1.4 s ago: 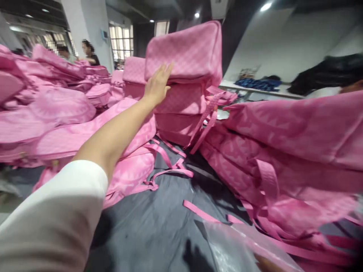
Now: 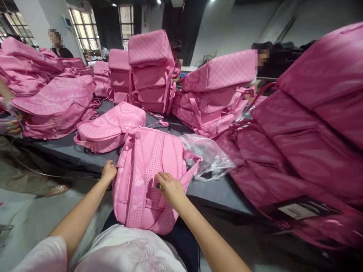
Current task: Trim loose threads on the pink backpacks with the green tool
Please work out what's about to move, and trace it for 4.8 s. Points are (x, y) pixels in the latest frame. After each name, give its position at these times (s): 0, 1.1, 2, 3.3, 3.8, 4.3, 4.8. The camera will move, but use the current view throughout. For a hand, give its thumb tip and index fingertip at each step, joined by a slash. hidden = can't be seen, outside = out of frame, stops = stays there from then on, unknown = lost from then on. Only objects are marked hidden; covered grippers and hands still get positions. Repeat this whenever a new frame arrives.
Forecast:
pink backpack: (149, 178) (152, 170) (154, 161) (152, 157) (153, 157) (153, 157) (156, 163)
green corded trimming tool: (159, 186) (184, 180) (197, 180) (195, 175) (194, 174) (196, 174) (198, 180)
left hand: (118, 165)/(115, 161) (180, 171)/(171, 163) (175, 177)/(173, 172) (175, 175)/(173, 173) (176, 175)/(174, 174) (176, 175)/(174, 173) (170, 166)/(172, 160)
right hand: (169, 185)/(157, 180) (178, 177)/(182, 178) (185, 173)/(186, 174) (185, 167)/(186, 174) (185, 166)/(186, 173) (185, 166)/(186, 173) (186, 171)/(188, 169)

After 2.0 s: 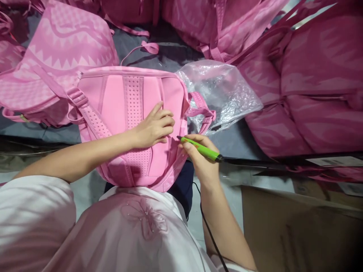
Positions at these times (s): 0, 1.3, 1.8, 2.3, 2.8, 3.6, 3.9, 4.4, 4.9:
pink backpack: (135, 127) (132, 122) (133, 121) (133, 121) (139, 131) (129, 178) (132, 168) (133, 157) (130, 153)
green corded trimming tool: (201, 149) (198, 138) (197, 136) (200, 137) (204, 146) (147, 167) (144, 166) (148, 145) (142, 136)
left hand: (169, 142)/(167, 135) (170, 139)/(167, 136) (171, 139)/(168, 137) (170, 139)/(168, 135) (161, 128)/(164, 118) (117, 137)/(118, 101) (130, 127)/(133, 89) (130, 127)/(143, 99) (130, 124)/(137, 93)
right hand: (183, 142)/(185, 138) (184, 128)/(185, 137) (183, 127)/(185, 136) (183, 126)/(184, 136) (185, 136)/(188, 130) (130, 155)/(123, 150) (132, 154)/(124, 149) (136, 142)/(138, 138) (131, 137)/(131, 134)

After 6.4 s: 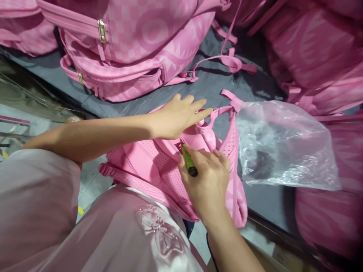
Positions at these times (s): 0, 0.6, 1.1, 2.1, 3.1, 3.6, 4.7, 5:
pink backpack: (176, 166) (180, 173) (185, 172) (184, 169) (187, 167) (176, 167) (173, 165) (173, 164)
green corded trimming tool: (188, 160) (180, 154) (179, 151) (171, 144) (175, 145) (203, 163) (286, 198) (332, 246)
small black card: hidden hidden hidden hidden hidden hidden (274, 184) (291, 204)
left hand: (183, 128)/(211, 111) (160, 131)/(205, 99) (157, 125)/(200, 102) (157, 129)/(201, 102) (159, 123)/(198, 103) (163, 120)/(197, 102) (161, 121)/(192, 102) (164, 124)/(193, 101)
right hand: (182, 152)/(181, 147) (172, 150)/(171, 140) (173, 149)/(173, 139) (166, 141)/(165, 131) (167, 142)/(165, 132) (200, 159)/(193, 153) (282, 194)/(275, 188) (302, 217)/(292, 210)

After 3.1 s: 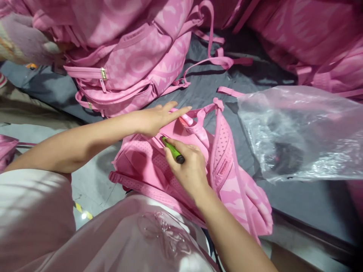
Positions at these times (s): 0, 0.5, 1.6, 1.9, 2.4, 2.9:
pink backpack: (190, 170) (179, 171) (179, 170) (179, 169) (182, 187) (174, 182)
green corded trimming tool: (172, 150) (197, 163) (328, 197) outside (201, 154) (174, 153)
small black card: hidden hidden (306, 181) (323, 202) (180, 149) hidden
left hand: (157, 131)/(189, 108) (159, 128)/(187, 107) (159, 129)/(184, 108) (162, 132)/(185, 107) (159, 149)/(154, 113) (157, 152)/(154, 115)
right hand: (164, 147)/(161, 139) (193, 160)/(186, 155) (319, 191)/(309, 185) (340, 217)/(329, 209) (199, 152)/(187, 149) (176, 152)/(174, 155)

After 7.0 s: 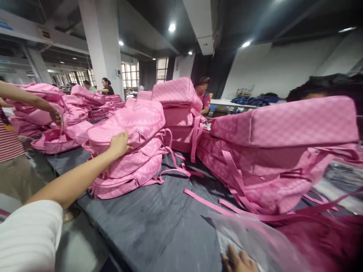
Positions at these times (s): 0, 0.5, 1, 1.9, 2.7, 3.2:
pink backpack: (129, 122) (109, 97) outside (155, 264) (148, 248) (147, 235)
left hand: (130, 146)/(127, 131) (63, 69)/(65, 77) (103, 238)/(107, 218) (197, 249)/(196, 238) (185, 238)/(180, 215) (179, 271)/(176, 255)
right hand: (226, 250)/(223, 243) outside/(235, 261) outside outside outside outside

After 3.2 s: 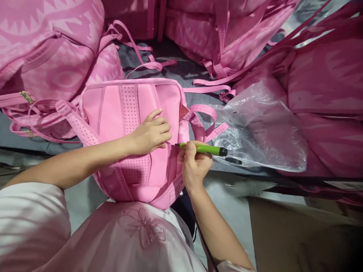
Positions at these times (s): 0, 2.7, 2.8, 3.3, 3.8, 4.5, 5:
pink backpack: (135, 140) (146, 205) (144, 197) (135, 186) (148, 174) (146, 168) (145, 167)
green corded trimming tool: (204, 149) (177, 191) (161, 183) (153, 187) (163, 172) (161, 156) (162, 160)
left hand: (169, 145)/(165, 138) (148, 180)/(137, 169) (137, 172)/(135, 168) (135, 169)/(138, 165) (147, 141)/(163, 110) (153, 142)/(167, 115) (155, 142)/(178, 120)
right hand: (188, 142)/(185, 145) (163, 177)/(149, 175) (156, 175)/(142, 172) (148, 178)/(138, 171) (150, 173)/(148, 158) (154, 159)/(149, 156) (154, 158)/(149, 154)

